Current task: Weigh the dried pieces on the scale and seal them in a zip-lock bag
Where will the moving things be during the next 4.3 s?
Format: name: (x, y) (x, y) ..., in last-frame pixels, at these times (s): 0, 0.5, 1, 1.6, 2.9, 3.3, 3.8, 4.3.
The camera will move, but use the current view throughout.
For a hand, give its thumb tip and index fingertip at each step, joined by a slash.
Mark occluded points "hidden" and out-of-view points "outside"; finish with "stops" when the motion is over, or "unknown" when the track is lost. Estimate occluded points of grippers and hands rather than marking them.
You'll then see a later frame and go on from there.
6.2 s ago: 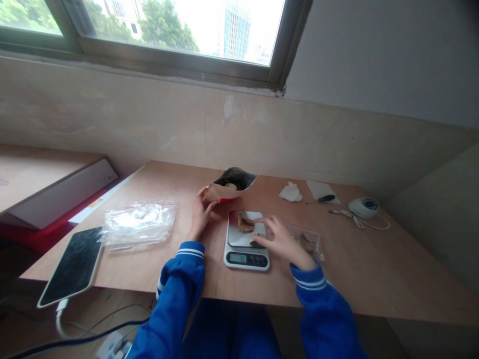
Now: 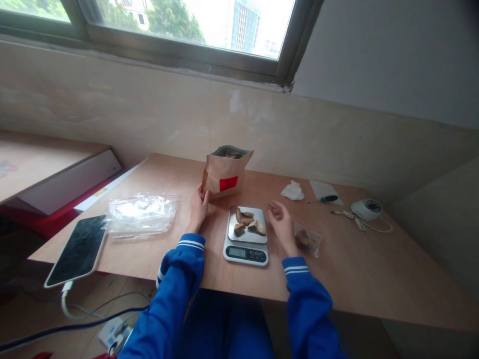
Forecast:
clear zip-lock bag: hidden hidden hidden (150, 214) (196, 247) (210, 243) (216, 263) (209, 269)
clear zip-lock bag: hidden hidden hidden hidden (152, 251) (171, 264) stops
left hand: (208, 192)/(204, 183) (207, 191)/(203, 183) (208, 194)/(202, 186) (171, 222)/(166, 217) (190, 252)/(186, 256) (225, 289)/(234, 290) (212, 271)/(210, 253) (190, 262)/(192, 250)
right hand: (267, 212)/(269, 204) (285, 224)/(278, 223) (280, 237)/(273, 238) (279, 236)/(272, 239) (265, 231)/(254, 226) (242, 222)/(226, 229) (215, 271)/(215, 269) (257, 254)/(251, 244)

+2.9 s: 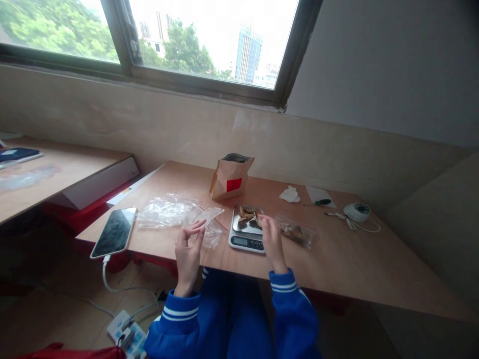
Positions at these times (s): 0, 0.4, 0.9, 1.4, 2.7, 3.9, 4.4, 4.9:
clear zip-lock bag: (210, 227) (221, 222) (225, 237) (220, 242) (222, 242) (235, 240) (233, 241) (230, 241)
clear zip-lock bag: (187, 214) (200, 222) stops
left hand: (205, 230)/(202, 234) (232, 256)/(238, 259) (222, 243)/(221, 231) (206, 235)/(207, 229) (211, 227)/(213, 228) (226, 228)/(229, 229) (223, 229)/(227, 229) (211, 232)/(215, 232)
right hand: (263, 219)/(255, 217) (245, 205)/(233, 213) (225, 240)/(224, 242) (256, 234)/(252, 229) (255, 217)/(254, 213) (246, 211)/(241, 214) (245, 211)/(241, 215) (249, 209)/(242, 211)

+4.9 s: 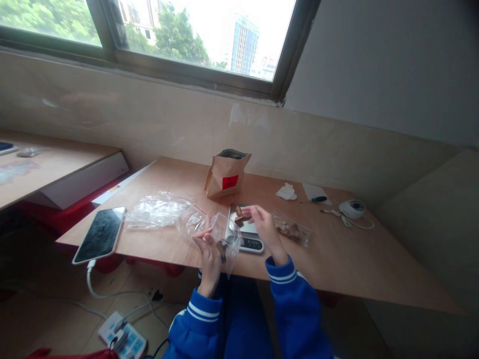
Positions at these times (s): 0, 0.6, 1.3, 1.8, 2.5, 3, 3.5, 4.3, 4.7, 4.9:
bunch of dried brown pieces: (239, 217) (248, 219) (242, 222) (226, 245) (245, 247) (243, 262) (247, 265) (249, 261) (251, 275) (248, 270)
clear zip-lock bag: (226, 242) (224, 249) (228, 251) (228, 248) (244, 244) (243, 257) (248, 261) (252, 259) (254, 269) (252, 267)
left hand: (206, 234)/(210, 233) (205, 236)/(209, 235) (211, 235)/(213, 231) (211, 236)/(210, 229) (221, 235)/(219, 226) (226, 241)/(229, 239) (225, 240)/(229, 241) (221, 240)/(226, 243) (225, 249)/(228, 252) (222, 249)/(226, 246)
right hand: (247, 209)/(239, 210) (245, 216)/(245, 216) (251, 205)/(244, 213) (226, 223)/(222, 236) (265, 249)/(262, 235) (264, 253)/(256, 249) (286, 253)/(268, 250) (291, 258)/(280, 252) stops

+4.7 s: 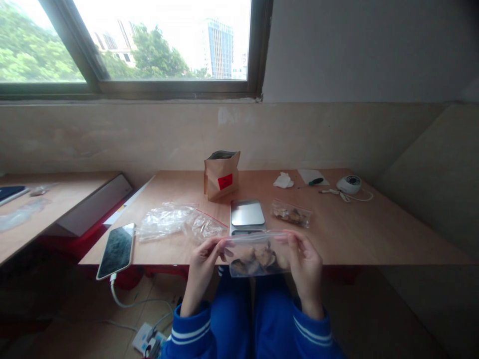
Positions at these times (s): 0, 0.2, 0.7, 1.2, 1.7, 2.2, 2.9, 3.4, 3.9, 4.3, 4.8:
clear zip-lock bag: (255, 253) (253, 252) (253, 250) (250, 249) stops
left hand: (225, 241)/(230, 244) (223, 241)/(227, 239) (225, 237)/(226, 239) (234, 234)/(232, 234) (233, 234)/(234, 236) (227, 235)/(228, 235) (227, 236)/(227, 239) (227, 238)/(225, 242) (230, 238)/(230, 235) (229, 238)/(228, 236) (229, 239)/(228, 239)
right hand: (289, 237)/(283, 234) (289, 237)/(281, 235) (289, 236)/(284, 238) (276, 234)/(269, 232) (277, 238)/(269, 237) (273, 241)/(266, 237) (275, 240)/(269, 233) (275, 242)/(273, 241) (273, 238)/(269, 232) (271, 238)/(270, 238) (274, 240)/(272, 241)

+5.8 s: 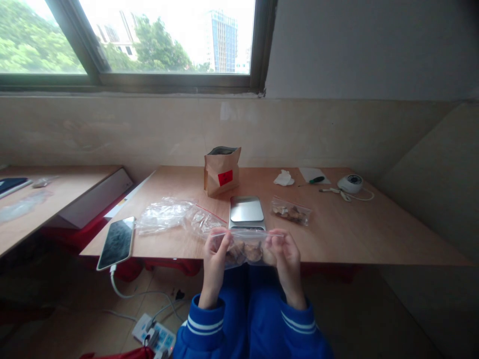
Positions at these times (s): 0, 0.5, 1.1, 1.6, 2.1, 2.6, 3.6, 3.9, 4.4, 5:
bunch of dried brown pieces: (247, 252) (249, 249) (246, 238) (243, 238) (243, 237) (247, 239) (243, 238) stops
clear zip-lock bag: (247, 247) (249, 244) (246, 235) (243, 233) (242, 232) (246, 233) (243, 233) (241, 230) stops
left hand: (229, 234)/(229, 234) (238, 230)/(238, 229) (231, 222)/(232, 222) (229, 220)/(229, 220) (230, 221)/(233, 221) (234, 219)/(235, 220) (236, 222)/(237, 222) (232, 218)/(234, 220) (236, 224)/(237, 221) (238, 222)/(237, 224)
right hand: (271, 236)/(268, 235) (267, 235)/(265, 235) (263, 223)/(259, 225) (261, 219)/(258, 222) (260, 219)/(257, 217) (261, 218)/(261, 220) (252, 219)/(253, 223) (248, 216)/(249, 220) (243, 221)/(243, 226) (238, 222)/(239, 226)

